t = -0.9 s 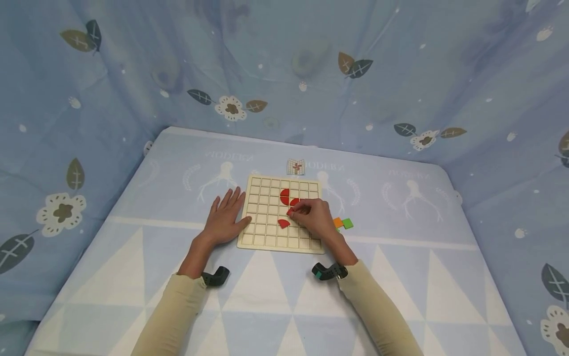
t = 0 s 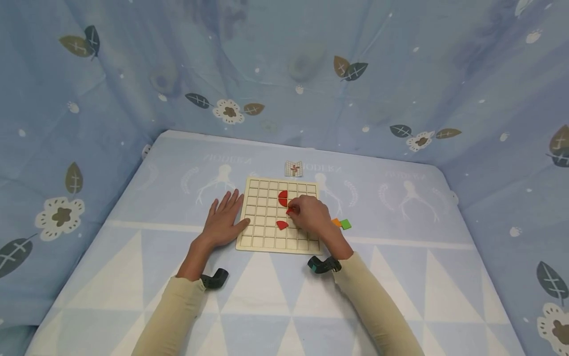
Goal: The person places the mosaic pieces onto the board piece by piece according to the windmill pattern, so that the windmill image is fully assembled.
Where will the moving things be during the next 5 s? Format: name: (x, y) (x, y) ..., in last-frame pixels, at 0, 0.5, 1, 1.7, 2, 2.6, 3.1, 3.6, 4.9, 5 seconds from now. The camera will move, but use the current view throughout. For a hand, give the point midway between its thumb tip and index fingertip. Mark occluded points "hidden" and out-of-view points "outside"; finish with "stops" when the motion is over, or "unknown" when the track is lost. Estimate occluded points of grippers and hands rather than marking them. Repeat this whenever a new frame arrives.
red quarter-circle mosaic piece: (282, 224) (282, 224) (282, 224) (295, 215) (299, 214) (292, 223) stops
right hand: (286, 212) (289, 213) (279, 227) (291, 217) (294, 211) (290, 219) (290, 223) (290, 221) (323, 218) (322, 219)

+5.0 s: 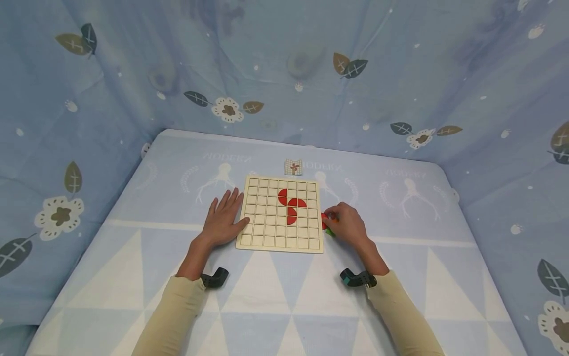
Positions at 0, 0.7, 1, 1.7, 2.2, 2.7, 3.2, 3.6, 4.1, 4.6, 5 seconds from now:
red quarter-circle mosaic piece: (325, 215) (320, 212) (304, 208) (282, 209) stops
red quarter-circle mosaic piece: (325, 225) (325, 225) hidden hidden hidden hidden hidden hidden (326, 228) (326, 222) (293, 207)
right hand: (322, 218) (316, 214) (301, 210) (281, 207) (291, 205) (280, 211) (291, 207) (313, 216) (324, 229) (321, 223) (291, 209)

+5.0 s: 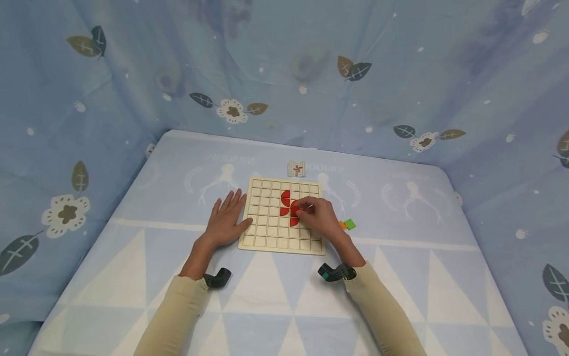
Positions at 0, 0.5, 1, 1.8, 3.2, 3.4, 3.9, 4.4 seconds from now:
red quarter-circle mosaic piece: (296, 209) (274, 208) stops
green square mosaic piece: (349, 224) (349, 224) (349, 224) (349, 224) (321, 219) (299, 219) (283, 222) (282, 220)
right hand: (294, 210) (273, 207) (272, 208) (295, 215) (321, 222) (298, 222) (283, 225) (283, 225)

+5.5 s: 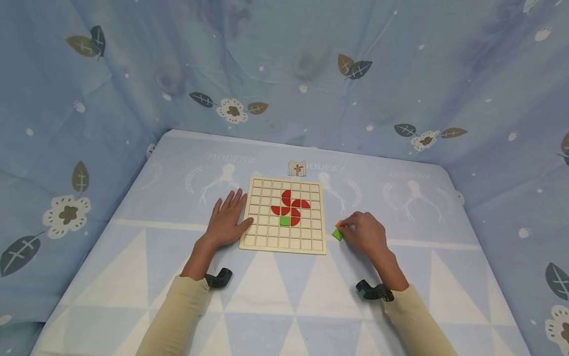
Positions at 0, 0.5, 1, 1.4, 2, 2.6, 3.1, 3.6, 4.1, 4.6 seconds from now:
orange square mosaic piece: (340, 224) (343, 221) (336, 217) (295, 222) (281, 231) stops
right hand: (338, 228) (340, 223) (332, 219) (294, 226) (278, 233) (283, 236) (319, 234) (332, 233) (329, 243) (330, 240)

